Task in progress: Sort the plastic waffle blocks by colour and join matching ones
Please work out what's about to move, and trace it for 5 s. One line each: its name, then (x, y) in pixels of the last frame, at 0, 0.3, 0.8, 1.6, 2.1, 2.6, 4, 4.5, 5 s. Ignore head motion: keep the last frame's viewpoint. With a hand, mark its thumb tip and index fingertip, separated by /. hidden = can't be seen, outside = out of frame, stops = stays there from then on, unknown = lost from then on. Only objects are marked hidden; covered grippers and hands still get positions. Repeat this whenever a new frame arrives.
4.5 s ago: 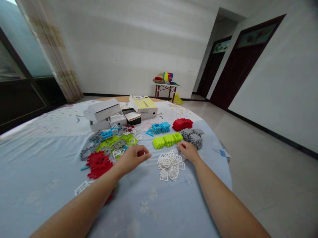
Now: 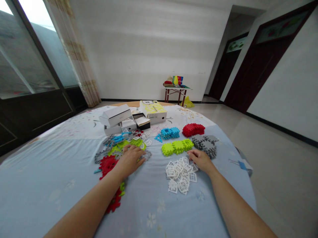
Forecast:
grey waffle block: (147, 155) (147, 155) (142, 169) (149, 157) (198, 136) (205, 136) hidden hidden hidden
left hand: (146, 159)/(147, 156) (146, 161)/(145, 161) (142, 154)/(141, 157) (151, 164)/(152, 152) (201, 142)/(193, 134) (213, 137)/(202, 132) (138, 149)/(137, 148) (137, 151)/(135, 147) (136, 162)/(133, 162)

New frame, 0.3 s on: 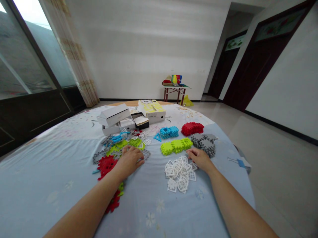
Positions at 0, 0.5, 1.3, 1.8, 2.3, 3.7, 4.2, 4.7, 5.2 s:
grey waffle block: (146, 155) (140, 168) (148, 157) (196, 135) (204, 135) hidden hidden hidden hidden
blue triangular waffle block: hidden hidden hidden hidden hidden hidden (137, 159) (139, 158) (154, 133)
left hand: (145, 161)/(144, 161) (141, 154)/(139, 157) (150, 164)/(150, 151) (200, 141)/(192, 133) (212, 135)/(201, 131) (137, 149)/(136, 148) (136, 150)/(134, 147) (135, 162)/(132, 161) (151, 136)/(148, 136)

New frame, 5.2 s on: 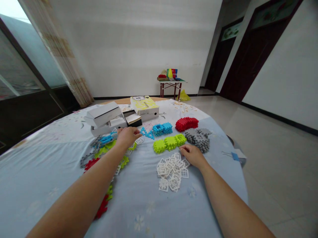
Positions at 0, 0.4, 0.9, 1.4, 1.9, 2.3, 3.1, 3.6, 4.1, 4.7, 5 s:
blue triangular waffle block: (145, 132) (151, 134) stops
white lattice window insert: (140, 141) (140, 140) (139, 140) (146, 154) (160, 162) hidden hidden hidden hidden hidden hidden
white lattice window insert: hidden hidden hidden (140, 140) (140, 140) (141, 137) (147, 149) (155, 170) hidden hidden hidden
left hand: (142, 135)/(139, 135) (148, 134)/(146, 132) (141, 143)/(136, 142) (148, 157)/(147, 151) (140, 149)/(139, 143) (143, 141)/(143, 140) (150, 147)/(151, 146) (145, 136)/(145, 133) (134, 138)/(137, 137) (126, 142)/(129, 141) (124, 141)/(124, 142)

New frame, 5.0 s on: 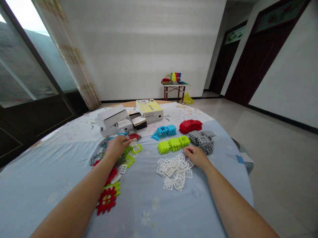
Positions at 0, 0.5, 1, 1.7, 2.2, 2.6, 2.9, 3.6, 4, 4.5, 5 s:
lime green waffle block: hidden hidden hidden hidden hidden hidden (128, 163) (128, 163) (132, 160) (136, 160) (138, 158)
white lattice window insert: (133, 142) (138, 136) (162, 162) hidden hidden hidden hidden hidden hidden hidden hidden
left hand: (131, 141)/(131, 142) (138, 138)/(137, 140) (161, 148)/(161, 149) (135, 149)/(136, 147) (142, 147)/(142, 148) (152, 155)/(152, 149) (123, 151)/(121, 147) (130, 152)/(127, 153) (133, 162)/(136, 158) (139, 156)/(139, 150) (139, 164)/(140, 151)

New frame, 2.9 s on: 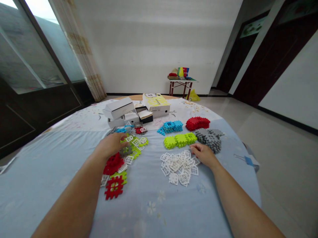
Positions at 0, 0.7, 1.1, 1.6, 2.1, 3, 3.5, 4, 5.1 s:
lime green waffle block: (135, 153) (135, 153) (138, 152) (143, 152) (145, 151) (176, 135) (191, 134) hidden hidden
left hand: (130, 143)/(128, 139) (137, 144)/(134, 145) (139, 154)/(142, 151) (145, 149)/(145, 143) (145, 157)/(145, 144) (174, 141)/(175, 127) (189, 138)/(191, 126) (148, 135)/(147, 131) (148, 136)/(147, 138)

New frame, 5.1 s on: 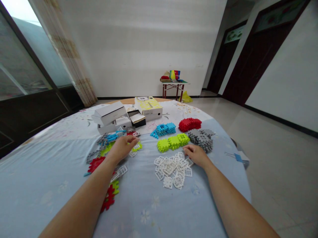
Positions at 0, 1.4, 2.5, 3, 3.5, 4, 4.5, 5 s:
lime green waffle block: (137, 147) (142, 148) (158, 140) (172, 137) hidden hidden hidden hidden
white square window insert: hidden (147, 167) (147, 167) (147, 167) (147, 167) (154, 168) stops
left hand: (141, 141)/(140, 142) (139, 145)/(137, 141) (159, 146)/(159, 135) (173, 141)/(172, 131) (146, 162)/(147, 163) (149, 156)/(151, 155) (134, 144)/(134, 145) (134, 137)/(134, 138)
right hand: (185, 149)/(183, 151) (185, 150)/(183, 150) (185, 150)/(182, 150) (185, 149)/(182, 150) (184, 149)/(182, 151) (186, 145)/(183, 143) (180, 146)/(176, 141) (186, 146)/(182, 146)

